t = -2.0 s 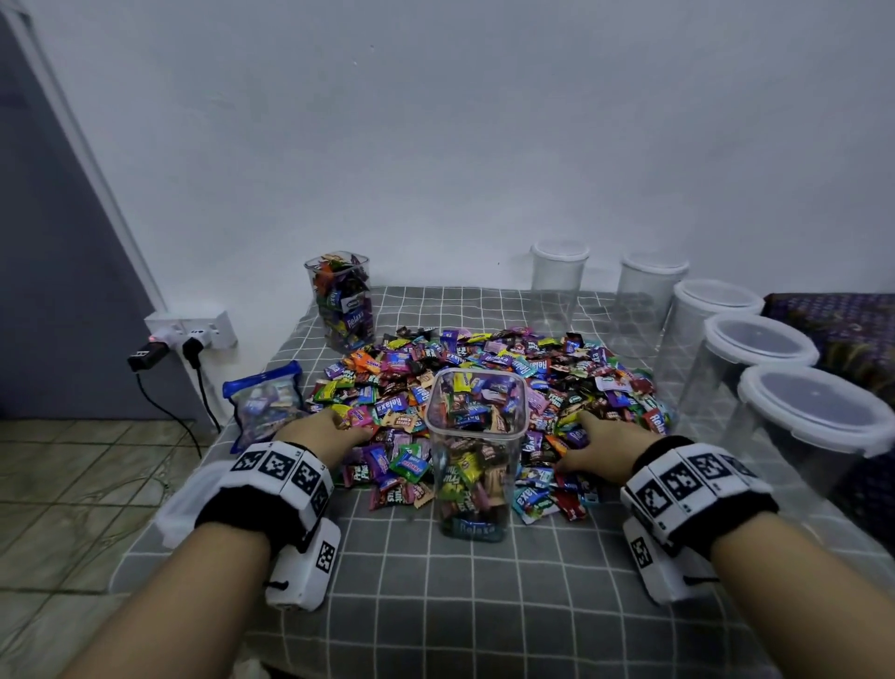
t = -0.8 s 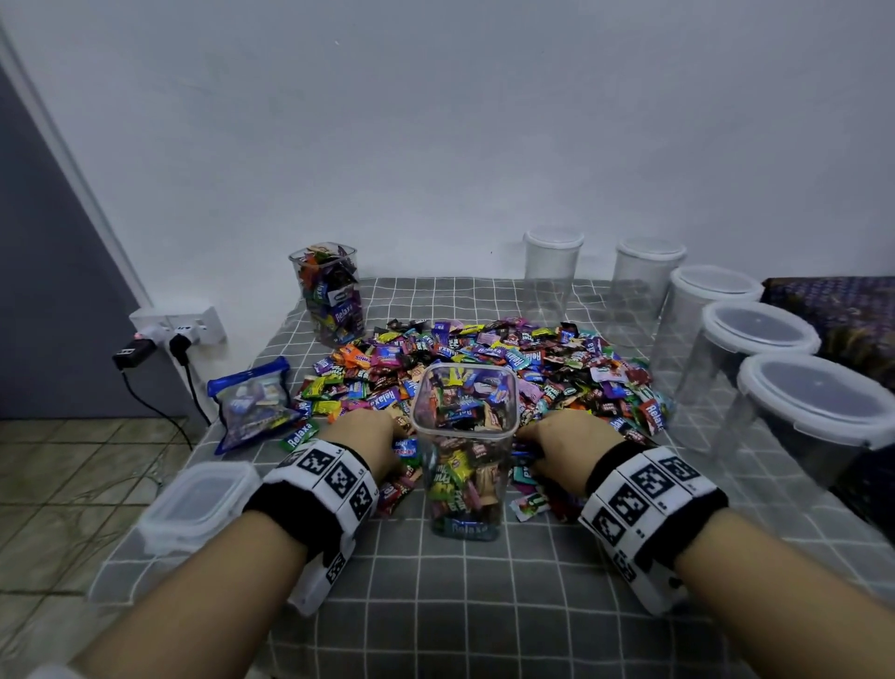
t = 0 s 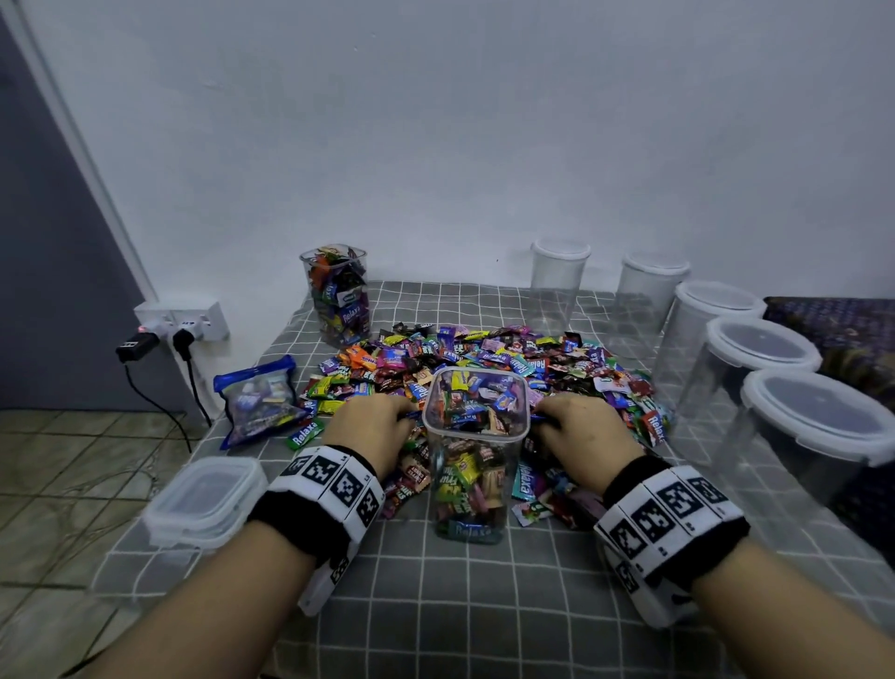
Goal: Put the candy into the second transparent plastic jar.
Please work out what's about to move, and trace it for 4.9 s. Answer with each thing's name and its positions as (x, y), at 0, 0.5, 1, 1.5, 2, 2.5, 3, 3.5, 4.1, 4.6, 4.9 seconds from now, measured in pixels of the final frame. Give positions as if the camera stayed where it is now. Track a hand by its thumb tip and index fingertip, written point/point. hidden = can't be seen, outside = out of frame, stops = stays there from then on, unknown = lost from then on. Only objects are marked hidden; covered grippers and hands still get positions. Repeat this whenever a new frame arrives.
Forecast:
handful of wrapped candies: (540, 416) (529, 321) (489, 382) hidden hidden hidden hidden hidden hidden hidden hidden
handful of wrapped candies: (411, 414) (413, 407) (413, 407) (413, 405) (414, 320) (487, 379) hidden hidden hidden hidden hidden
left hand: (413, 408)/(410, 412) (414, 402)/(415, 396) (414, 405)/(417, 398) (415, 402)/(416, 391) (418, 328)/(428, 306) (494, 382)/(512, 371) (507, 377)/(518, 364) (409, 466)/(383, 488) (409, 432)/(407, 440) (438, 457)/(432, 389) (431, 441)/(433, 425)
right hand: (536, 414)/(531, 413) (523, 323)/(513, 323) (485, 384)/(461, 370) (459, 454)/(497, 346) (469, 462)/(501, 361) (460, 461)/(499, 361) (459, 465)/(501, 357) (591, 512)/(604, 518) (529, 428)/(522, 415) (502, 476)/(509, 393) (497, 467)/(489, 412)

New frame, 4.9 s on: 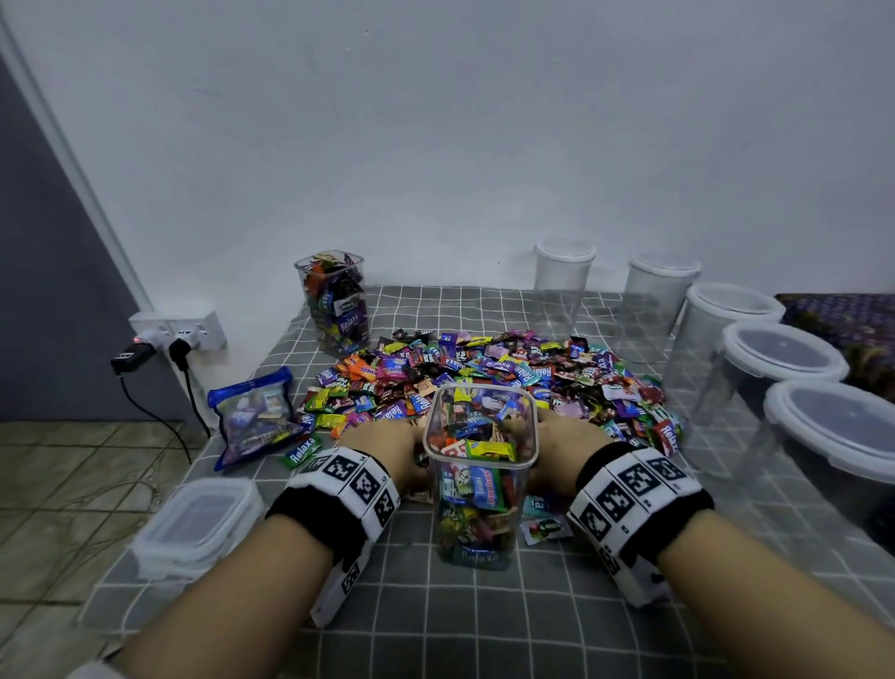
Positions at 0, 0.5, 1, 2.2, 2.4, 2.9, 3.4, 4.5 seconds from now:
handful of wrapped candies: hidden hidden (542, 413) (485, 414) (492, 411) hidden hidden hidden
handful of wrapped candies: hidden hidden (417, 416) (418, 407) (419, 407) (420, 407) (412, 391) (484, 395)
left hand: (434, 458)/(435, 439) (413, 434)/(412, 445) (418, 417)/(424, 413) (419, 403)/(423, 401) (418, 403)/(422, 401) (420, 404)/(425, 405) (416, 393)/(420, 380) (506, 397)/(529, 356)
right hand: (504, 482)/(494, 423) (522, 439)/(515, 438) (521, 415)/(524, 408) (481, 415)/(469, 396) (472, 421)/(468, 393) (482, 495)/(492, 380) (480, 490)/(500, 409) (478, 485)/(500, 412)

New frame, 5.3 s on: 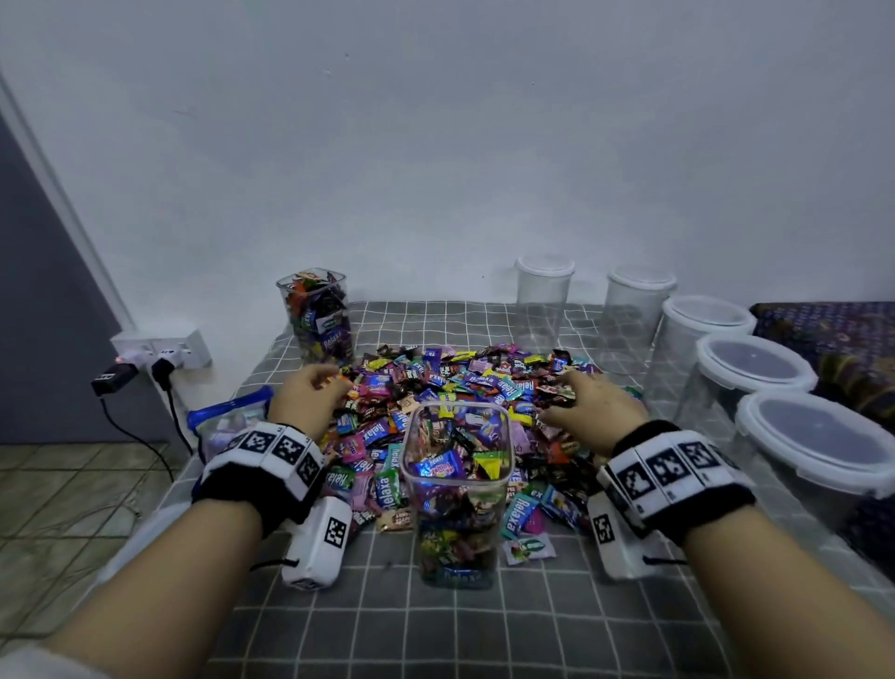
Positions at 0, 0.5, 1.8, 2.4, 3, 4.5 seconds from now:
handful of wrapped candies: hidden hidden hidden (524, 390) (488, 364) hidden
handful of wrapped candies: hidden hidden hidden (410, 395) (411, 397) (408, 358)
left hand: (349, 378)/(341, 369) (358, 406)/(328, 391) (393, 423)/(398, 406) (412, 400)/(412, 375) (414, 394)/(416, 371) (423, 365)/(425, 326)
right hand: (538, 411)/(560, 379) (554, 412)/(609, 383) (510, 418)/(516, 415) (517, 391)/(521, 380) (476, 381)/(476, 354) (443, 503)/(473, 386)

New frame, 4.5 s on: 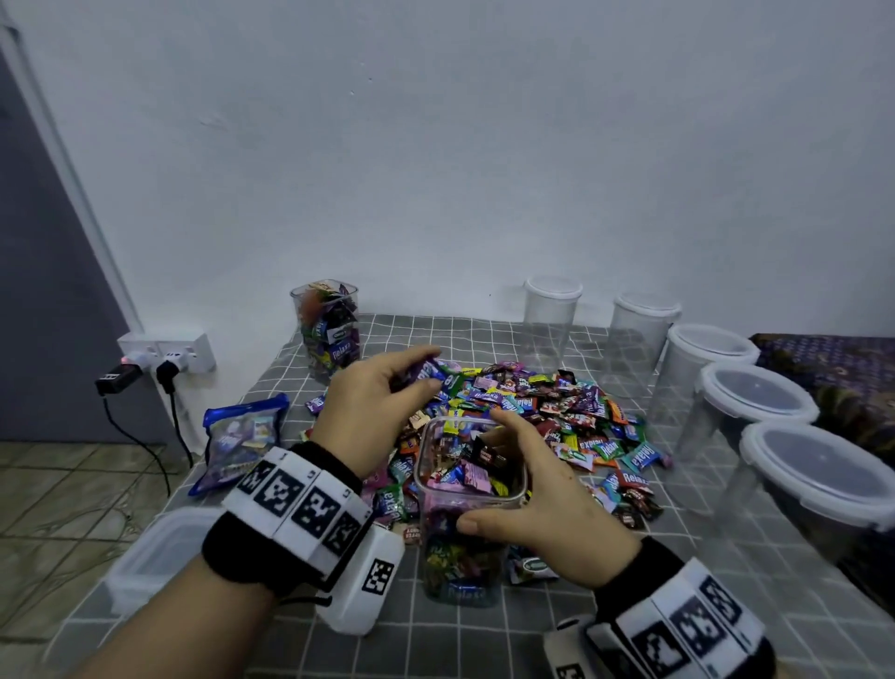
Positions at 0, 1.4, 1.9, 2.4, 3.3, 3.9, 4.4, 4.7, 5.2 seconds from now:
handful of wrapped candies: hidden hidden hidden hidden hidden (536, 389) (477, 433) (475, 448) hidden
left hand: (437, 381)/(441, 343) (411, 503)/(405, 411) (427, 491)/(420, 429) (411, 464)/(406, 466) (410, 425)/(411, 432) (409, 414)/(409, 416) stops
right hand: (453, 518)/(485, 404) (511, 512)/(504, 403) (484, 500)/(485, 428) (486, 476)/(486, 463) (491, 449)/(488, 442) (529, 394)/(526, 386) (471, 439)/(455, 430) (466, 454)/(445, 441) (473, 528)/(489, 396)

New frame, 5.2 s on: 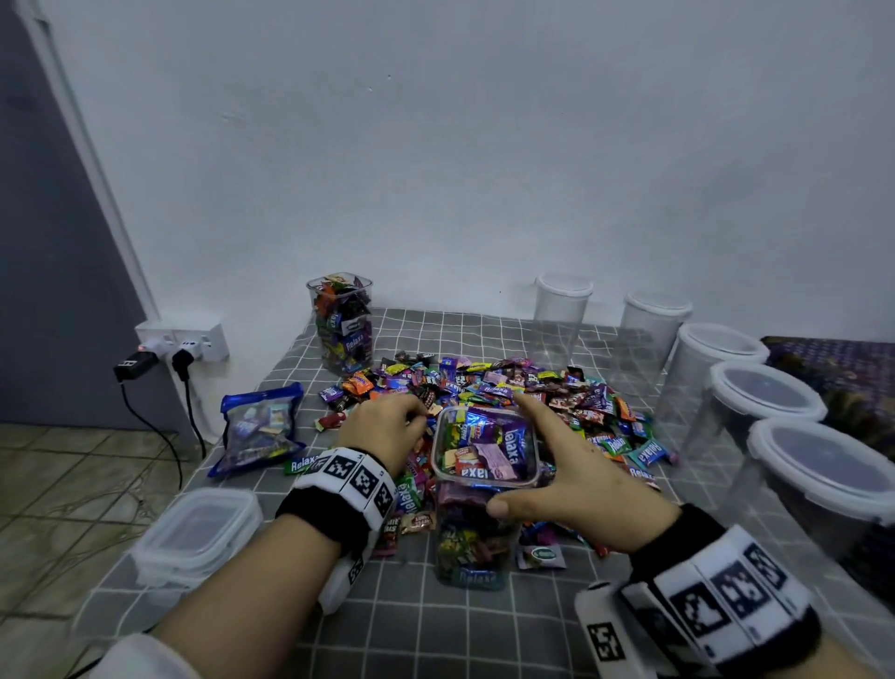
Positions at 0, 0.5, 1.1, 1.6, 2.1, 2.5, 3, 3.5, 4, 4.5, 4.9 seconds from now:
handful of wrapped candies: (424, 413) (443, 347) (495, 424) (511, 425) hidden hidden hidden hidden hidden hidden hidden
handful of wrapped candies: hidden hidden hidden hidden hidden hidden hidden (408, 450) (405, 410) (436, 369) (514, 419)
left hand: (423, 405)/(425, 408) (439, 360)/(449, 358) (501, 412)/(516, 398) (510, 411)/(518, 410) (414, 492)/(422, 425) (409, 485)/(407, 488) (409, 481)/(407, 469) (394, 462)/(411, 462) (403, 417)/(415, 413) (448, 377)/(461, 366) (522, 410)/(539, 397)
right hand: (485, 511)/(502, 387) (485, 513)/(504, 402) (481, 520)/(501, 400) (479, 517)/(502, 402) (514, 519)/(512, 436) (515, 497)/(501, 488) (526, 474)/(512, 476) (535, 477)/(526, 475) (501, 424)/(487, 421) (502, 497)/(515, 377) (483, 523)/(502, 415)

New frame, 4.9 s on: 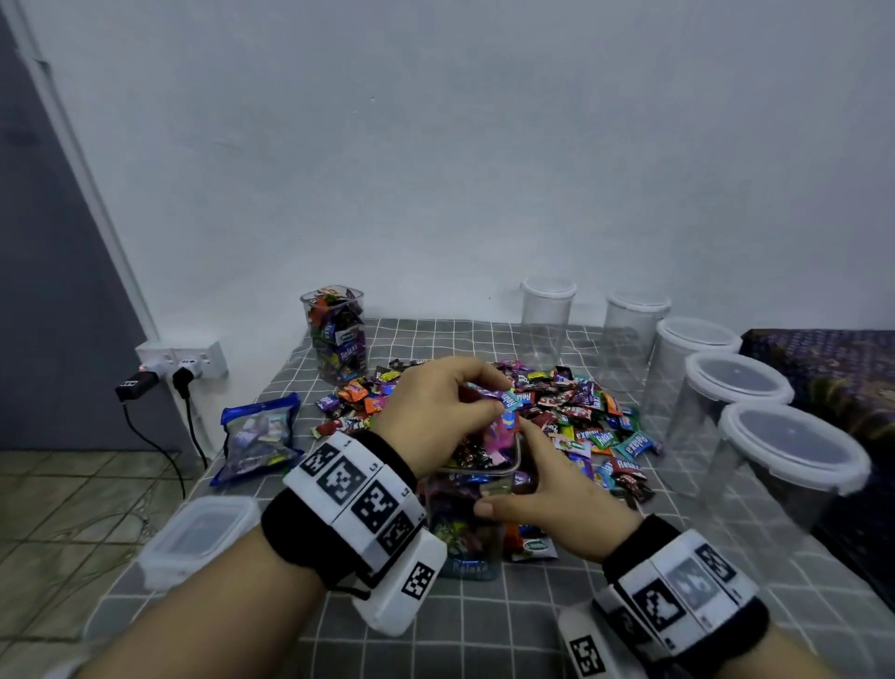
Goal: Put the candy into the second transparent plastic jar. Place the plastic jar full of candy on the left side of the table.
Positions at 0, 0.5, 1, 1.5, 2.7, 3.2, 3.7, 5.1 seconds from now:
square clear plastic jar: (470, 496) (467, 497) (471, 492) (467, 487) hidden hidden (468, 312) (468, 312)
round clear jar with white lid: (544, 322) (544, 322) (544, 322) (544, 322) (544, 322) (544, 322) (544, 322) (496, 430)
handful of wrapped candies: (494, 413) (496, 444) hidden hidden hidden hidden hidden hidden
left hand: (502, 405)/(516, 390) (509, 427)/(519, 406) (484, 421)/(468, 365) (494, 497)/(450, 391) unknown
right hand: (468, 511)/(488, 412) (471, 508)/(484, 428) (480, 537)/(502, 448) (533, 561)/(563, 491) unknown

